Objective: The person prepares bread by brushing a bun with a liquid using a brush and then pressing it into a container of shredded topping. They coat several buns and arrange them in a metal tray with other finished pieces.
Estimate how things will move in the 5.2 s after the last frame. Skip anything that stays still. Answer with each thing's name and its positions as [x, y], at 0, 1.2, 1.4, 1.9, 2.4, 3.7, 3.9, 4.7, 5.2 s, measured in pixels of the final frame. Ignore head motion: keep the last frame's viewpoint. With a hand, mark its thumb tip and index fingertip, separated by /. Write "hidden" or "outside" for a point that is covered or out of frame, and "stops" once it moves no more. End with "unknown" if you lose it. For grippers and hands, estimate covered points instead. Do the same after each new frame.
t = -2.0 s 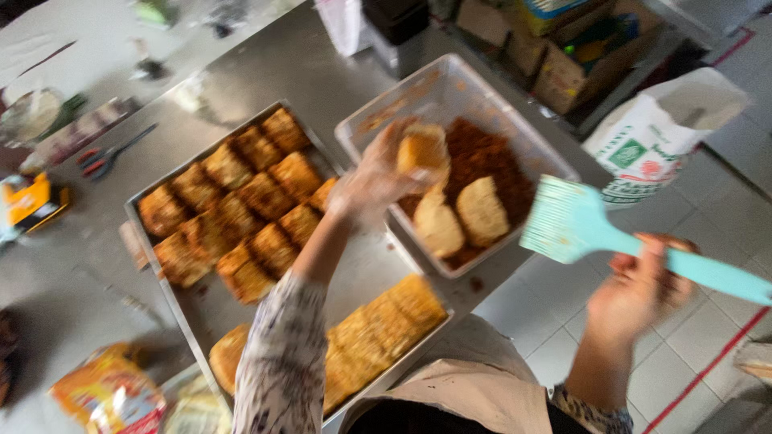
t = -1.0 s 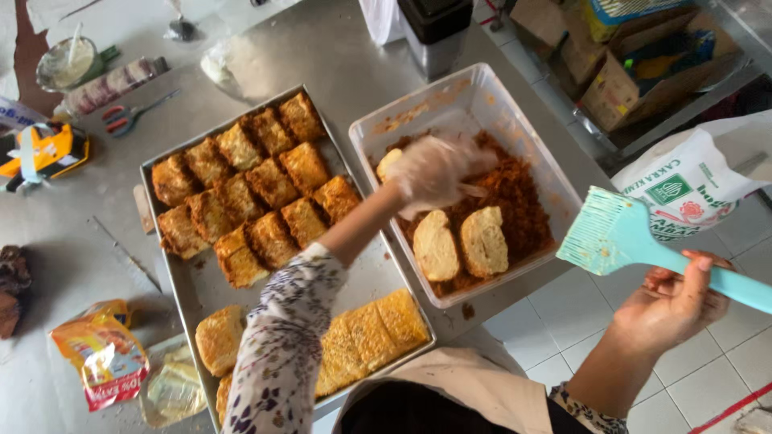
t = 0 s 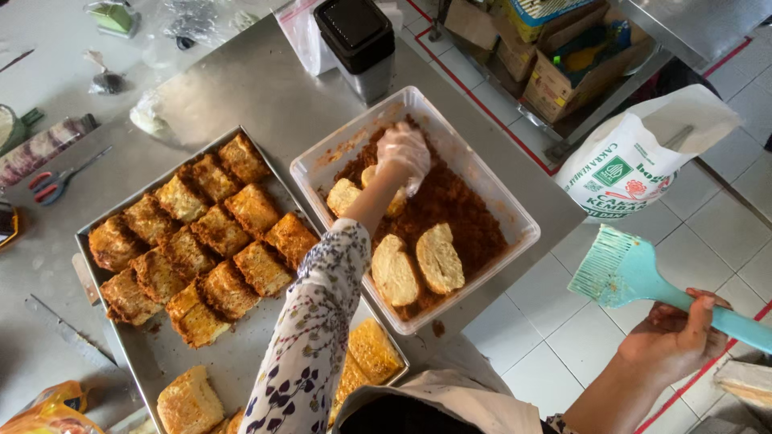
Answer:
turquoise silicone brush: [661, 289] [359, 291] [345, 308] [173, 406] outside outside [153, 411] outside outside
rolled bread bun: [191, 401] [196, 401] [208, 378] outside outside outside outside outside outside
left hand: [425, 156]/[414, 145] [226, 417]/[206, 369] [220, 367]/[202, 339] outside outside outside outside outside outside
right hand: [709, 303]/[690, 312] [370, 278]/[378, 280] [359, 298]/[366, 301] [169, 407]/[170, 406] outside outside [141, 415]/[153, 412] outside outside

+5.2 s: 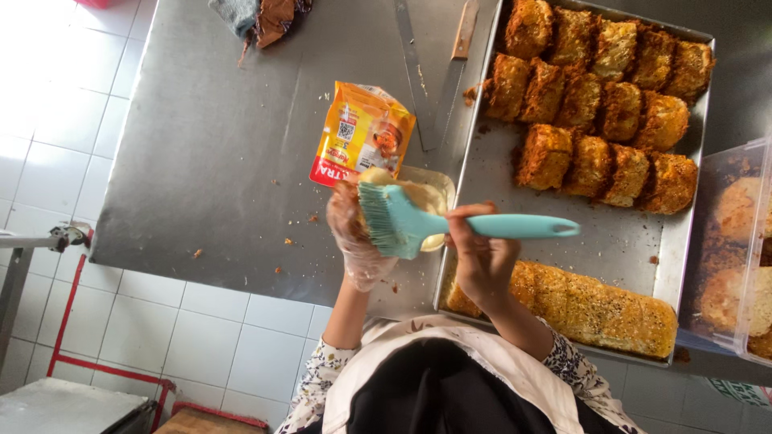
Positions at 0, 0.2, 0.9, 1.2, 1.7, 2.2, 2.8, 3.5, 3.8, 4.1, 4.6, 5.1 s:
turquoise silicone brush: [449, 224] [451, 239] [485, 225] [476, 231] [485, 213] [495, 215] [426, 201] [472, 201] [473, 207] [428, 215] [453, 209] [454, 220]
rolled bread bun: [380, 199] [379, 198] [392, 217] [392, 221] [383, 215] [407, 212] [358, 223] [387, 212] [372, 212] [361, 214] [366, 207] [375, 218]
left hand: [403, 217]/[360, 196] [392, 209]/[357, 186] [414, 235]/[353, 206] [424, 234]/[368, 201] [416, 248]/[343, 191] [423, 243]/[356, 160] [372, 251]/[337, 205] [379, 209]/[351, 164] [368, 225]/[341, 171] [348, 228]/[336, 180] [362, 218]/[356, 172] [388, 223]/[366, 179]
right hand: [462, 225]/[454, 226] [454, 237]/[448, 238] [472, 221]/[469, 226] [469, 230]/[464, 230] [489, 204]/[480, 209] [500, 210]/[489, 212] [421, 202]/[421, 205] [477, 192]/[469, 198] [472, 199]/[464, 205] [425, 210]/[424, 215] [460, 206]/[452, 209] [455, 218]/[449, 221]

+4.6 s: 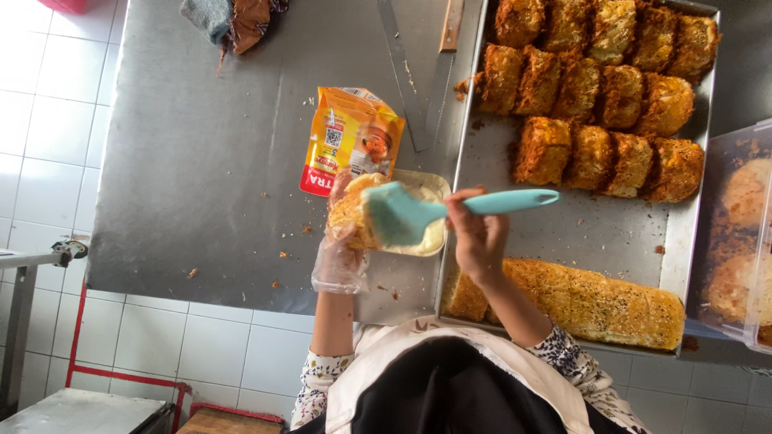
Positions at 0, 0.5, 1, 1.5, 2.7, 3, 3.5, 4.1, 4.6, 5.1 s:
turquoise silicone brush: [446, 209] [448, 220] [450, 218] [442, 225] [447, 207] [428, 245] [453, 256] outside outside outside
rolled bread bun: [356, 211] [367, 221] [369, 229] [355, 219] [325, 239] [349, 227] [377, 226] [753, 218] outside outside
left hand: [351, 226]/[343, 173] [380, 225]/[355, 180] [372, 234]/[354, 189] [380, 213]/[379, 194] [281, 239]/[315, 217] [329, 230]/[345, 203] [378, 236]/[371, 190] outside outside [729, 284]/[718, 195]
right hand: [453, 206]/[445, 208] [449, 218]/[443, 221] [453, 217]/[448, 221] [449, 219]/[443, 225] [442, 202]/[437, 207] [426, 239]/[421, 242] [450, 248]/[443, 253] outside outside outside

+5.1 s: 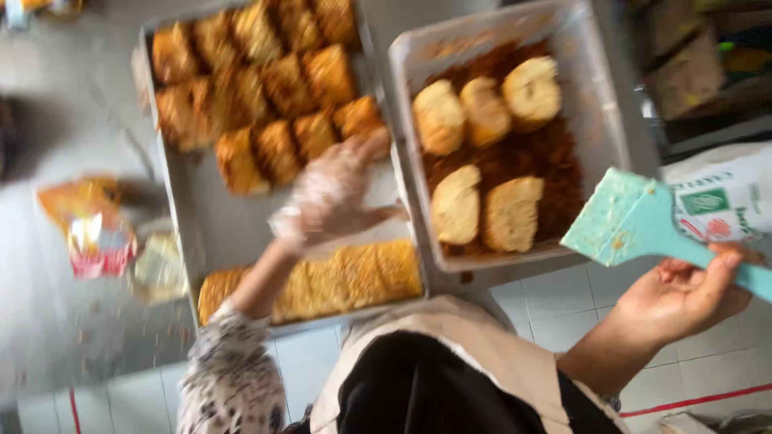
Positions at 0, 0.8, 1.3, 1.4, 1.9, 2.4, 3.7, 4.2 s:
turquoise silicone brush: [673, 244] [613, 225] [543, 222] [481, 209] [169, 247] [175, 242] [183, 255] [145, 284]
rolled sesame bread bun: [399, 269] [377, 217] [312, 226] [217, 260] [141, 310] [67, 307] [47, 311] [69, 294]
left hand: [410, 225]/[385, 141] [386, 246]/[360, 192] [343, 248]/[309, 194] [245, 277]/[227, 228] [156, 309]/[145, 288] [135, 295]/[32, 294] [114, 295]/[7, 310] [125, 283]/[30, 289]
right hand: [736, 264]/[729, 257] [670, 232]/[652, 237] [584, 218]/[578, 221] [507, 198]/[510, 201] [159, 249]/[167, 238] [174, 223]/[179, 230] [172, 256]/[188, 258] [139, 284]/[144, 287]

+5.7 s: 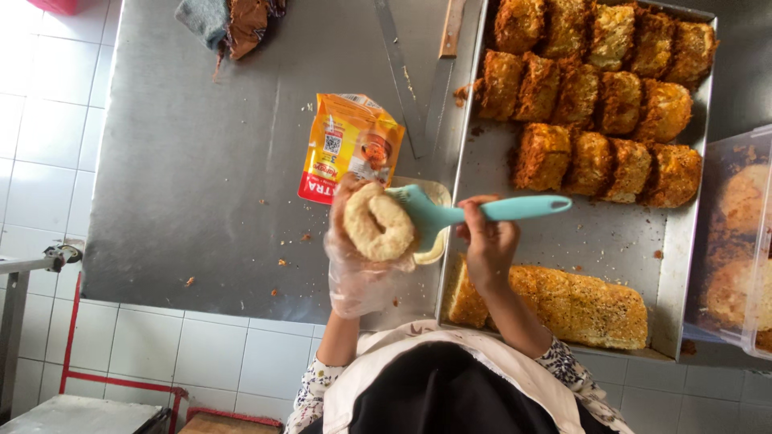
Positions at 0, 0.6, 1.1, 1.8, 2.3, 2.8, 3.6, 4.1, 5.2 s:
turquoise silicone brush: [464, 213] [404, 220] [484, 199] [467, 216] [481, 220] [443, 252] [468, 259] [662, 279] outside
rolled sesame bread bun: [379, 223] [317, 224] [346, 218] [360, 217] [363, 228] [346, 208] [363, 223] [560, 246] outside
left hand: [408, 239]/[344, 182] [320, 241]/[297, 208] [337, 241]/[332, 201] [359, 235]/[359, 192] [345, 245]/[352, 209] [346, 223]/[336, 202] [341, 235]/[354, 208] [547, 250]/[539, 199] outside
right hand: [474, 203]/[464, 209] [405, 219]/[399, 219] [493, 192]/[485, 199] [473, 207]/[465, 213] [489, 217]/[479, 218] [453, 249]/[446, 253] [470, 258]/[460, 258] [673, 280]/[663, 272] outside

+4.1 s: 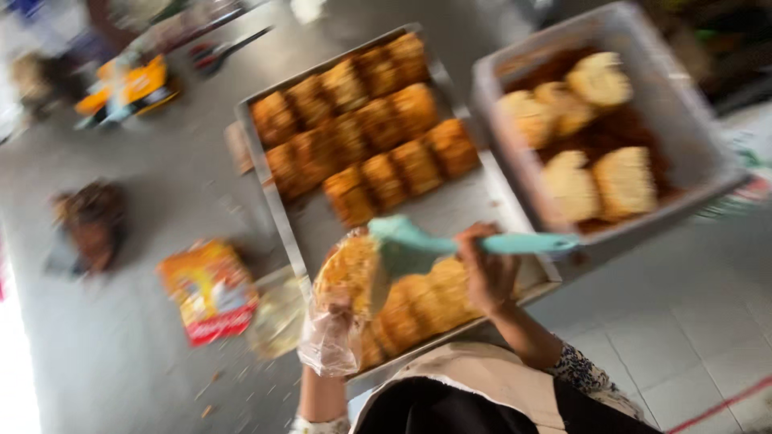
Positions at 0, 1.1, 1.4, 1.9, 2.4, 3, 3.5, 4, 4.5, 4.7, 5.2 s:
turquoise silicone brush: [458, 245] [703, 204] [443, 213] [279, 264] stops
rolled sesame bread bun: [356, 274] [632, 163] stops
left hand: [336, 286]/[341, 242] [530, 184]/[483, 121] [313, 305]/[272, 280] [253, 355]/[229, 340] [447, 245]/[420, 211] [557, 206]/[537, 180] [556, 204]/[548, 173] [561, 194]/[558, 166] [565, 188]/[560, 165] [566, 186]/[560, 164] [562, 187]/[552, 164]
right hand: [467, 241]/[459, 238] [744, 200]/[731, 206] [450, 207]/[439, 210] [311, 237]/[312, 219] [576, 144]/[565, 131] [560, 157]/[528, 165] [566, 162]/[529, 171] [571, 191]/[560, 176] [564, 206]/[553, 194] [560, 203]/[558, 194] [547, 193]/[533, 181]

